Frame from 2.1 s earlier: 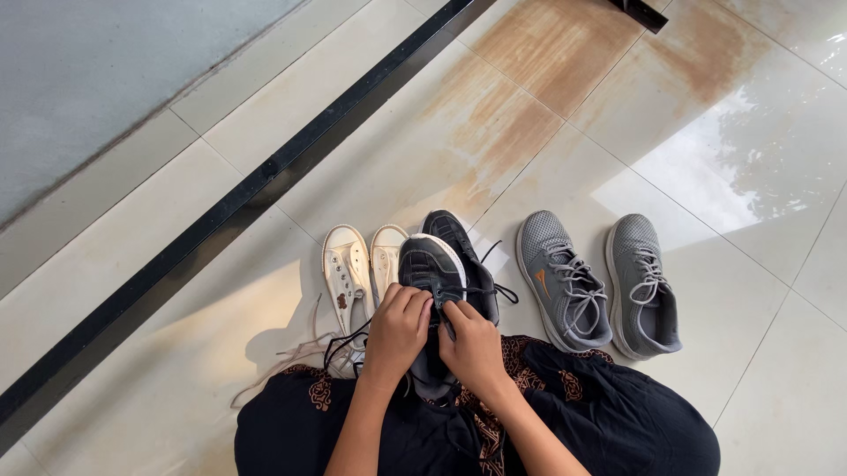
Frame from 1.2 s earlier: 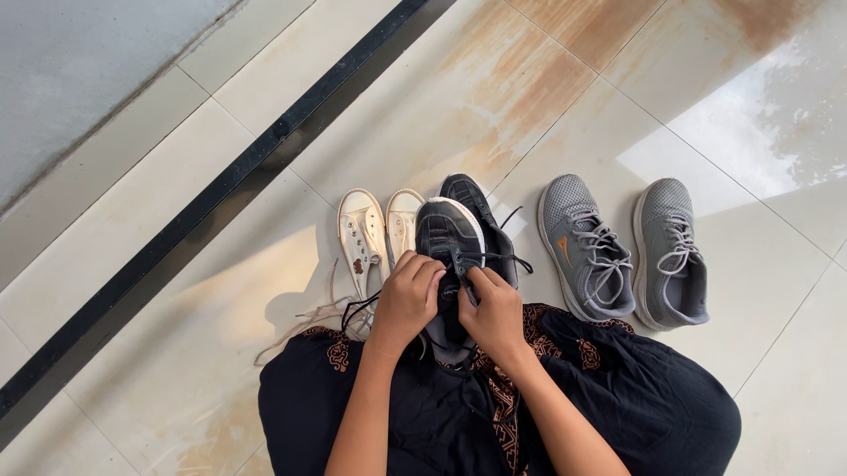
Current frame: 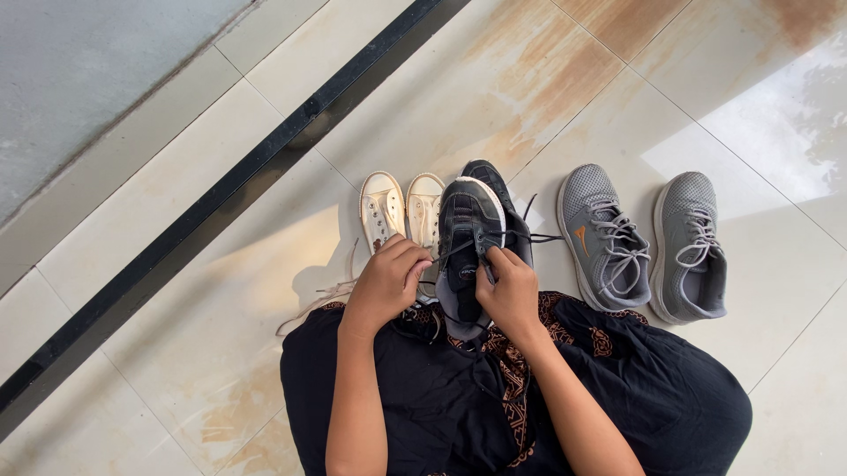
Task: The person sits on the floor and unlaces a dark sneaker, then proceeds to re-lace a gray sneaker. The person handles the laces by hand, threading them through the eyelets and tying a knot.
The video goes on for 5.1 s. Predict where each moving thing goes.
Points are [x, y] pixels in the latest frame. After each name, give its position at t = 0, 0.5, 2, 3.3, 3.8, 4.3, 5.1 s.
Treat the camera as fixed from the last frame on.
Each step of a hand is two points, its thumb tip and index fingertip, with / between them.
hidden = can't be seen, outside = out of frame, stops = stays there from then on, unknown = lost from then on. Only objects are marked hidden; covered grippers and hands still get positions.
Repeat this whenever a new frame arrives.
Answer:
black shoelace: [434, 262] [408, 280] [389, 273] [373, 287] [368, 287] [364, 288] [381, 283]
left hand: [428, 265]/[428, 260] [401, 267]/[397, 261] [465, 249]/[464, 245] [452, 255]/[448, 251] [447, 255]/[444, 248] [433, 246]/[429, 243] [456, 247]/[460, 230]

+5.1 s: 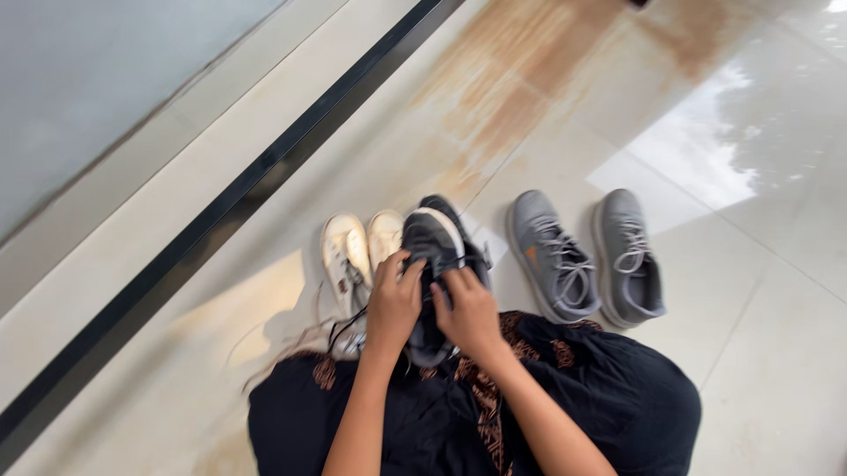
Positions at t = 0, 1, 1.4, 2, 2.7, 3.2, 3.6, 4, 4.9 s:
black shoelace: [349, 324] [360, 310] [362, 304] [357, 306] [354, 310] [387, 308] [379, 310] [367, 304] [351, 301]
left hand: [418, 278]/[419, 261] [426, 284]/[427, 265] [426, 276]/[425, 268] [425, 274]/[422, 269] [418, 277]/[414, 276] [388, 278]/[386, 275] [368, 275]/[365, 272] [343, 274]/[342, 270] [427, 276]/[423, 261]
right hand: [435, 288]/[443, 276] [436, 293]/[443, 293] [432, 291]/[444, 298] [433, 288]/[444, 293] stops

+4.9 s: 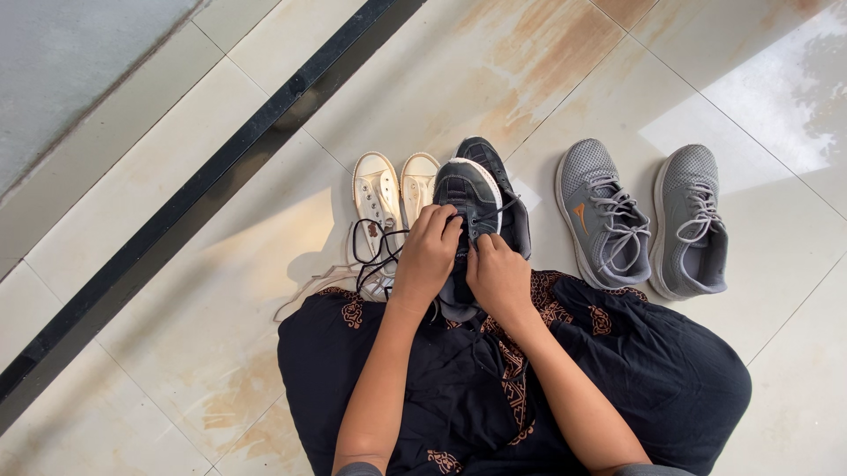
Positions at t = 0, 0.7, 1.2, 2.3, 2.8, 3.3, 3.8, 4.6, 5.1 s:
black shoelace: [377, 251] [378, 251] [372, 252] [402, 262] [394, 255] [401, 248] [377, 245] stops
left hand: [460, 233]/[458, 217] [450, 233]/[455, 220] [433, 231]/[437, 222] [395, 223]/[396, 216] [368, 224]/[370, 217] [413, 229]/[390, 191] [430, 253]/[432, 253] [491, 333]/[480, 312] [489, 348]/[463, 350]
right hand: [470, 247]/[482, 255] [471, 248]/[483, 256] [472, 248]/[483, 257] [473, 248]/[485, 257] [483, 244]/[491, 253] [482, 250]/[491, 255] [481, 255]/[489, 256] [487, 254]/[496, 256] [490, 250]/[497, 254]

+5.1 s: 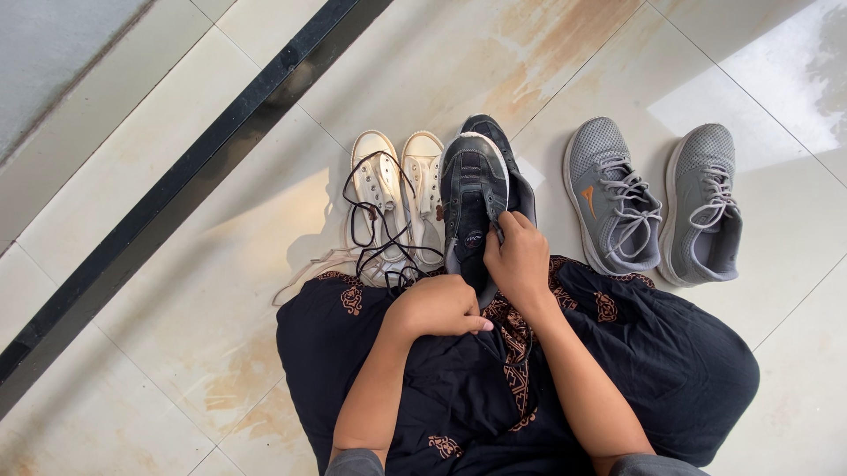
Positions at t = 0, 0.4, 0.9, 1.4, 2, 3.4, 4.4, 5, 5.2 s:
dark sneaker with white sole: [474, 213] [486, 215] [567, 196] [605, 185] [558, 200] [538, 175] stops
dark sneaker with white sole: [520, 189] [505, 183] [489, 176] [494, 193] [485, 198] [495, 160] stops
gray sneaker with orange logo: [613, 197] [613, 197] [613, 197] [613, 197] [613, 197] [595, 211] [599, 157] [482, 173] [487, 174]
gray shoelace: [629, 205] [629, 205] [629, 205] [629, 205] [629, 205] [629, 205] [611, 167] [499, 187] [506, 187]
left hand: [491, 329]/[464, 330] [462, 279]/[461, 287] [499, 222]/[463, 190] [481, 219]/[460, 180] [464, 214]/[448, 182] [469, 217]/[455, 184] [470, 200]/[464, 185] [472, 206]/[449, 168] [492, 232]/[447, 163]
right hand: [493, 229]/[501, 233] [506, 225]/[515, 229] [573, 202]/[595, 220] [586, 187]/[611, 208] [557, 184]/[568, 186] [621, 210]/[636, 201] [634, 188]/[641, 186] [518, 195]/[524, 194] [522, 194]/[523, 190]

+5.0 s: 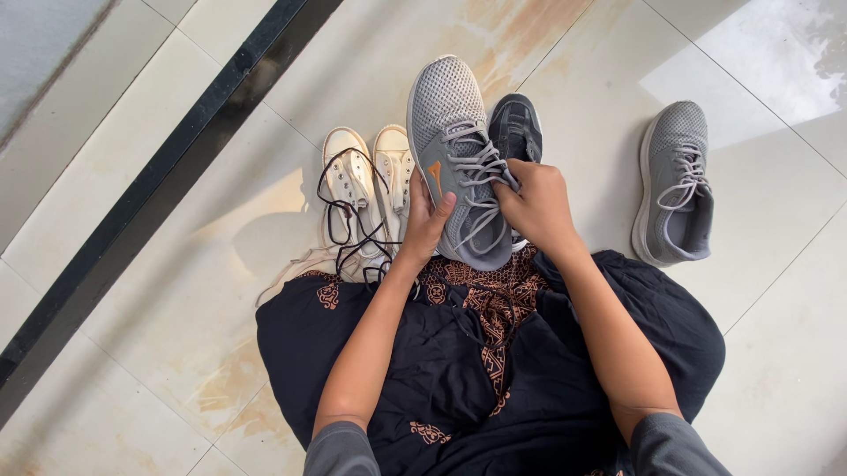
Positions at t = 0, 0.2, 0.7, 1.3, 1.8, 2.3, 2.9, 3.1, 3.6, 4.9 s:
gray sneaker with orange logo: [459, 161] [464, 162] [452, 164] [453, 164] [435, 169] stops
gray shoelace: [478, 175] [482, 175] [458, 174] [458, 185] [416, 176] [424, 195] [429, 200] [428, 200] [428, 196] [445, 198]
left hand: [452, 196]/[429, 158] [473, 222]/[426, 153] [449, 211]/[433, 148] [448, 211]/[449, 165] [416, 195]/[407, 159] [422, 196]/[420, 174] [435, 194]/[423, 171] [420, 192]/[423, 169] [418, 192]/[416, 163] [410, 193]/[415, 162]
right hand: [497, 182]/[504, 180] [502, 181]/[502, 177] [487, 174]/[492, 183] [501, 195]/[514, 197] [494, 205]/[504, 212] [451, 201]/[460, 185] [471, 210]/[479, 211] [480, 209]/[488, 210] [520, 209]/[525, 214] [616, 222]/[621, 232]

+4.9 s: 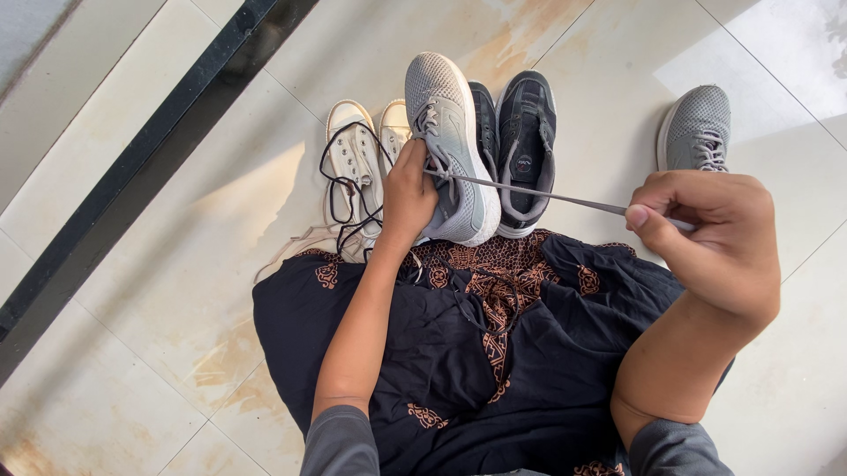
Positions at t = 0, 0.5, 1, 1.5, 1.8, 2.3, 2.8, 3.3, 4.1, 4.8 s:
gray sneaker with orange logo: [451, 149] [451, 150] [445, 147] [445, 143] [448, 140] [459, 141] [466, 143] [479, 144] stops
gray shoelace: [470, 180] [468, 179] [466, 162] [459, 161] [464, 158] [476, 155] [485, 161] [492, 168] stops
left hand: [420, 175]/[426, 144] [419, 175]/[425, 143] [423, 170]/[424, 147] [430, 171]/[432, 143] [438, 172]/[444, 145] [458, 184]/[476, 159] [461, 188]/[478, 164] [462, 191]/[477, 166] [464, 192]/[478, 168] [468, 182]/[474, 170]
right hand: [639, 213]/[644, 224] [642, 209]/[653, 224] [632, 135]/[636, 141] [515, 161]/[516, 147] [477, 180]/[480, 158] [490, 166]/[499, 167] [505, 171]/[516, 176] [519, 163]/[529, 166] [532, 147]/[544, 155] [517, 174]/[519, 168]

